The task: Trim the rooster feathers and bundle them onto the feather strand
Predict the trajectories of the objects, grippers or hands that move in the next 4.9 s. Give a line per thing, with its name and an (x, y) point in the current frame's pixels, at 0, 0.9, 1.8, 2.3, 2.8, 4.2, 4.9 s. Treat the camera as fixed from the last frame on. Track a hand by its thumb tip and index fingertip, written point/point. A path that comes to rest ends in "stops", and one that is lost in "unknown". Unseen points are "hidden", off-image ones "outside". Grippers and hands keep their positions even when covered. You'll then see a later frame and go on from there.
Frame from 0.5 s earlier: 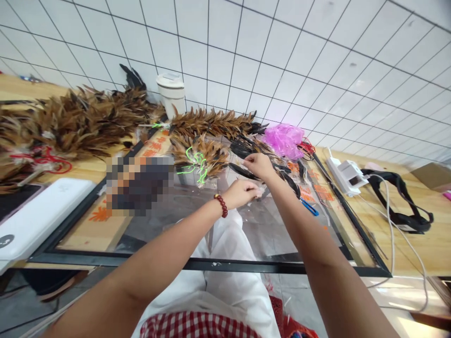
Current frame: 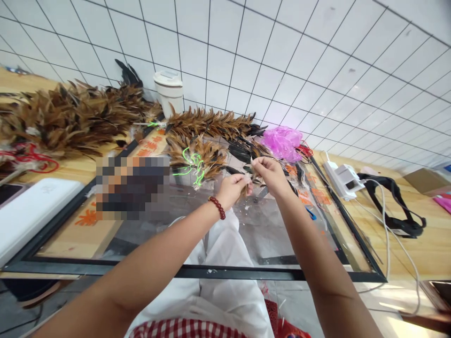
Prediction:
small bunch of brown feathers: (245, 187) (243, 182) (244, 186) (245, 193) (244, 184) (240, 182) (242, 166)
left hand: (255, 179)/(251, 185) (251, 172)/(247, 177) (255, 176)/(250, 183) (259, 182)/(256, 187) (253, 176)/(253, 182) (248, 167)/(246, 172) (250, 153)/(247, 158)
right hand: (251, 160)/(250, 165) (252, 174)/(247, 162) (256, 179)/(248, 166) (256, 184)/(251, 180) (257, 175)/(250, 164) (267, 174)/(263, 175) (266, 168)/(263, 164)

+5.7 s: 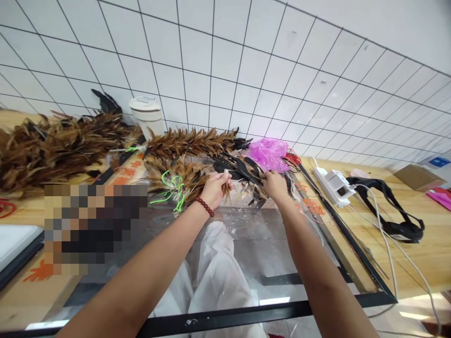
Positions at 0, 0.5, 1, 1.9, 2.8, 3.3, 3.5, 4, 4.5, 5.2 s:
left hand: (231, 173)/(230, 177) (232, 172)/(230, 177) (225, 170)/(226, 175) (223, 169)/(224, 175) (234, 172)/(232, 177) (238, 176)/(237, 179) (240, 179)/(239, 183) (235, 173)/(235, 178) (229, 170)/(230, 175) (238, 176)/(237, 182)
right hand: (264, 179)/(263, 177) (264, 177)/(261, 173) (259, 187)/(259, 189) (233, 191)/(229, 186) (233, 183)/(237, 183) (241, 176)/(241, 176) (241, 178)/(239, 179) (244, 176)/(243, 177) (246, 186)/(241, 187) (251, 179)/(249, 175)

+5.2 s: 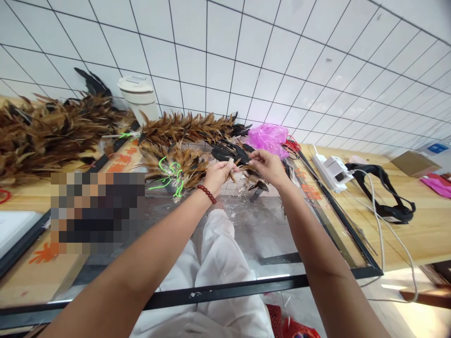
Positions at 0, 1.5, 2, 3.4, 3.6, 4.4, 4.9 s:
small bunch of brown feathers: (230, 171) (241, 176) (232, 171) stops
left hand: (237, 161)/(237, 168) (249, 172)/(248, 179) (240, 162)/(240, 168) (236, 159)/(234, 165) stops
right hand: (251, 164)/(249, 160) (245, 162)/(245, 163) (250, 160)/(254, 162) (247, 169)/(249, 169) (249, 161)/(253, 160) (237, 170)/(232, 172) (239, 164)/(239, 160)

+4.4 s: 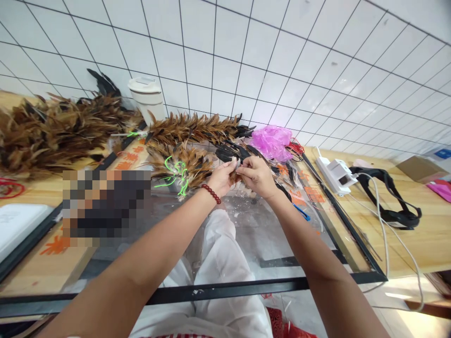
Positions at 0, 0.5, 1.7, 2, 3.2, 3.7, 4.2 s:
small bunch of brown feathers: (233, 172) (235, 170) (241, 174) (242, 177) (235, 170) (230, 168) (235, 170)
left hand: (241, 160)/(238, 163) (240, 159)/(238, 166) (248, 165)/(246, 172) (251, 168)/(247, 175) (241, 160)/(240, 162) (235, 155)/(235, 161) (239, 158)/(239, 160)
right hand: (241, 170)/(236, 172) (243, 164)/(242, 160) (247, 160)/(245, 158) (244, 164)/(244, 167) (240, 166)/(242, 167) (243, 166)/(248, 164) (243, 160)/(248, 159)

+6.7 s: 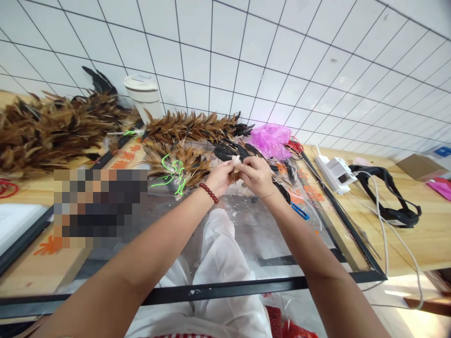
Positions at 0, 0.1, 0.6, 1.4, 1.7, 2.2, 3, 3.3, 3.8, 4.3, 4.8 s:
left hand: (240, 161)/(237, 163) (240, 162)/(237, 164) (241, 160)/(238, 167) (245, 163)/(244, 174) (246, 165)/(244, 173) (233, 158)/(233, 164) (238, 159)/(237, 164) (232, 157)/(232, 161) (242, 161)/(241, 168) (247, 167)/(245, 174) (242, 156)/(242, 165)
right hand: (239, 169)/(232, 168) (240, 169)/(233, 169) (240, 162)/(239, 155) (242, 161)/(245, 165) (241, 159)/(245, 165) (253, 163)/(253, 160) (262, 151)/(258, 150) (241, 170)/(233, 168) (246, 157)/(248, 159) (245, 164)/(245, 162) (256, 159)/(258, 158)

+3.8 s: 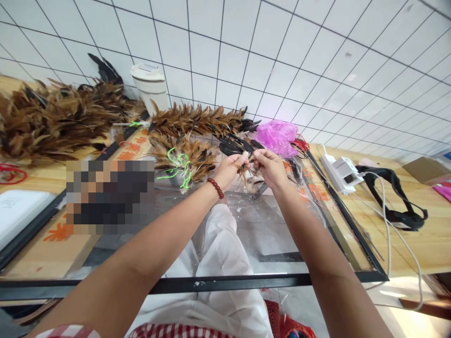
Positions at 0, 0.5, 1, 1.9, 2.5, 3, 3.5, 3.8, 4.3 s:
small bunch of brown feathers: (242, 165) (248, 170) (244, 163) (234, 155) (243, 168) (244, 167) (238, 161) stops
left hand: (249, 157)/(248, 164) (254, 163)/(252, 170) (249, 152)/(249, 161) (238, 143)/(239, 153) (248, 160)/(245, 168) (252, 158)/(250, 166) (242, 152)/(242, 160) (246, 157)/(245, 166) (245, 155)/(245, 163)
right hand: (254, 153)/(255, 155) (252, 160)/(252, 158) (264, 155)/(266, 154) (248, 166)/(248, 167) (251, 164)/(246, 166) (253, 157)/(252, 155) (253, 167)/(251, 167) (260, 156)/(255, 155) (249, 156)/(248, 159)

